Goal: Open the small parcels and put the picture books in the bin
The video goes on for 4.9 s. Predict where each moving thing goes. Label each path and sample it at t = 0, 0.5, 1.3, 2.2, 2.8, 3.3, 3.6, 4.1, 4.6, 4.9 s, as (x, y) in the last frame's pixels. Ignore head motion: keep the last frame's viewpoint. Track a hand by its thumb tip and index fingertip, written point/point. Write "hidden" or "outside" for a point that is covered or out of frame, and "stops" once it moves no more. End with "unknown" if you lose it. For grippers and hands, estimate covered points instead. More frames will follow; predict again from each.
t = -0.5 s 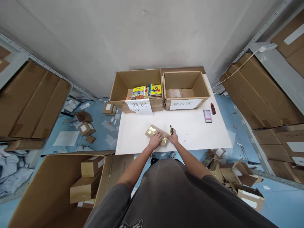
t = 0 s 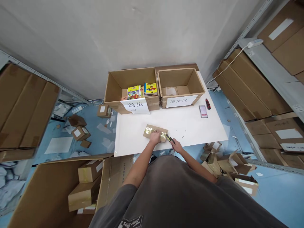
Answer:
black and yellow utility knife: (171, 140) (170, 142) (171, 144) (168, 138) (171, 136) (168, 122) (171, 138) (165, 129) (165, 136) (166, 140)
left hand: (159, 142)/(161, 132) (159, 143)/(160, 131) (161, 141)/(160, 132) (159, 134)/(157, 128) (159, 133)/(155, 128) (155, 143)/(157, 135) (156, 142)/(160, 138) (157, 142)/(156, 133) stops
right hand: (171, 142)/(170, 143) (170, 143)/(170, 145) (169, 144)/(170, 147) (168, 141)/(169, 137) (168, 137)/(172, 134) (163, 125)/(167, 123) (165, 139)/(169, 136) (162, 131)/(163, 132) (166, 138)/(167, 139) (165, 140)/(166, 143)

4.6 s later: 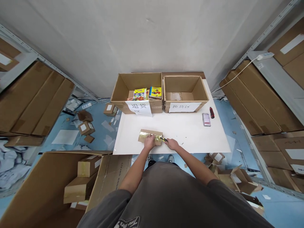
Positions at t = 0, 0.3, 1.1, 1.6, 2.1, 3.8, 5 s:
small taped cardboard parcel: (151, 137) (151, 138) (151, 137) (150, 137) (151, 138) (154, 134) (153, 132)
left hand: (156, 146)/(155, 138) (156, 145)/(155, 138) (156, 137)/(155, 130) (155, 136)/(155, 131) (155, 136)/(153, 131) (152, 141)/(150, 139) (154, 141)/(150, 125)
right hand: (164, 142)/(166, 143) (163, 144)/(165, 147) (165, 144)/(165, 144) (164, 144)/(167, 143) (161, 141)/(166, 140) (157, 139)/(157, 136) (151, 130)/(154, 124)

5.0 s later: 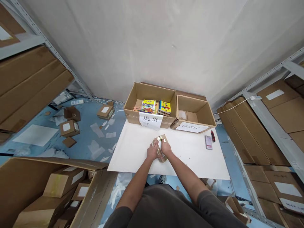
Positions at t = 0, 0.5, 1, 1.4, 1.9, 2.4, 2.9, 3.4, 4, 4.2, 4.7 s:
small taped cardboard parcel: (161, 148) (162, 148) (164, 147) (164, 148) (160, 148) (159, 153) stops
black and yellow utility knife: hidden hidden (171, 159) (178, 158) (174, 150) (175, 151) (175, 162) (172, 166) (174, 162) (172, 163) (195, 163)
left hand: (161, 159)/(159, 141) (162, 159)/(158, 140) (162, 158)/(158, 140) (162, 158)/(159, 141) (162, 162)/(165, 152) (163, 164)/(164, 150) (163, 164)/(164, 150) (163, 164)/(164, 150) (163, 153)/(163, 144) stops
right hand: (159, 147)/(162, 139) (164, 149)/(163, 144) (171, 166)/(169, 162) (176, 159)/(176, 156) (168, 151)/(172, 150) (174, 151)/(173, 150) (174, 162)/(173, 164) (171, 166)/(170, 169) (174, 164)/(173, 162) (171, 165)/(172, 161) (192, 164)/(193, 163)

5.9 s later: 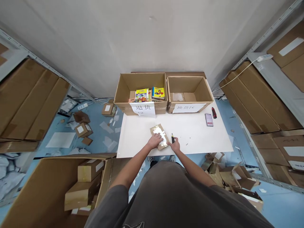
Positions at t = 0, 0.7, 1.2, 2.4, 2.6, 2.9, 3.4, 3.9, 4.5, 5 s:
small taped cardboard parcel: (160, 137) (156, 141) stops
black and yellow utility knife: (173, 139) (173, 141) (172, 144) (173, 144) (175, 144) (173, 148) (169, 145) (181, 143) (184, 141) (185, 142)
left hand: (158, 146)/(163, 142) (161, 147)/(162, 140) (161, 149)/(160, 139) (162, 144)/(161, 137) (160, 142)/(156, 132) (160, 139)/(158, 132) (160, 139)/(158, 133) (160, 140)/(158, 134) (159, 140)/(157, 134) (157, 140)/(153, 136)
right hand: (168, 142)/(173, 138) (173, 141)/(173, 142) (173, 145)/(174, 145) (174, 145)/(175, 146) (175, 145)/(174, 146) (172, 149)/(172, 147) (167, 146)/(169, 145) (179, 143)/(181, 144) (186, 137)/(186, 136) (161, 142)/(167, 138)

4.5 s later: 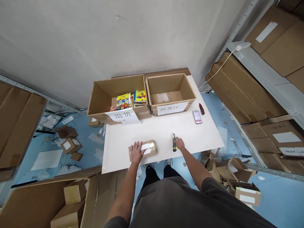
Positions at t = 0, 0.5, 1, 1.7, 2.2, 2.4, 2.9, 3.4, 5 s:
small taped cardboard parcel: (143, 150) (142, 151) (127, 149) (129, 147) (129, 150) (130, 148) (130, 145) (124, 146) (124, 146)
translucent white wrapping sheet: hidden hidden (114, 154) (114, 154) (114, 154) (114, 154) (114, 154) (114, 148) (120, 145)
left hand: (145, 148)/(143, 142) (143, 149)/(139, 144) (118, 155)/(120, 152) (127, 152)/(128, 146) (129, 165)/(127, 157) (129, 163)/(127, 163) (129, 164)/(128, 164) (122, 163)/(121, 164) (121, 162)/(120, 164)
right hand: (175, 139)/(176, 138) (148, 150)/(155, 143) (131, 141)/(136, 134) (139, 148)/(140, 147) (140, 148)/(142, 146) (133, 150)/(129, 148) (132, 143)/(127, 136) (126, 146)/(122, 142) (120, 146)/(120, 141)

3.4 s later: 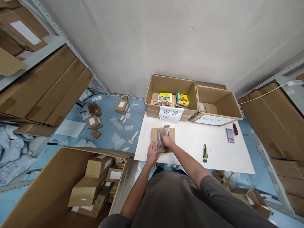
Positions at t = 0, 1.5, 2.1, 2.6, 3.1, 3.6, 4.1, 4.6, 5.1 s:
small peach-covered picture book: hidden hidden hidden (173, 142) (184, 150) (180, 147) (185, 149) stops
translucent white wrapping sheet: (161, 139) (160, 137) (158, 141) (176, 134) (182, 142) (184, 142) (200, 144) (195, 136) (195, 136)
left hand: (159, 154)/(159, 155) (157, 153)/(157, 155) (157, 154)/(158, 154) (153, 152)/(154, 151) (178, 151)/(180, 145) (178, 152)/(180, 150) (179, 150)/(176, 146) (181, 151)/(181, 148) (186, 150)/(183, 145)
right hand: (162, 140)/(159, 134) (154, 138)/(154, 134) (160, 142)/(158, 140) (179, 137)/(177, 136) (186, 144)/(183, 142) (182, 147)/(181, 142) (202, 147)/(201, 146) (190, 155)/(188, 149) (194, 153)/(192, 149)

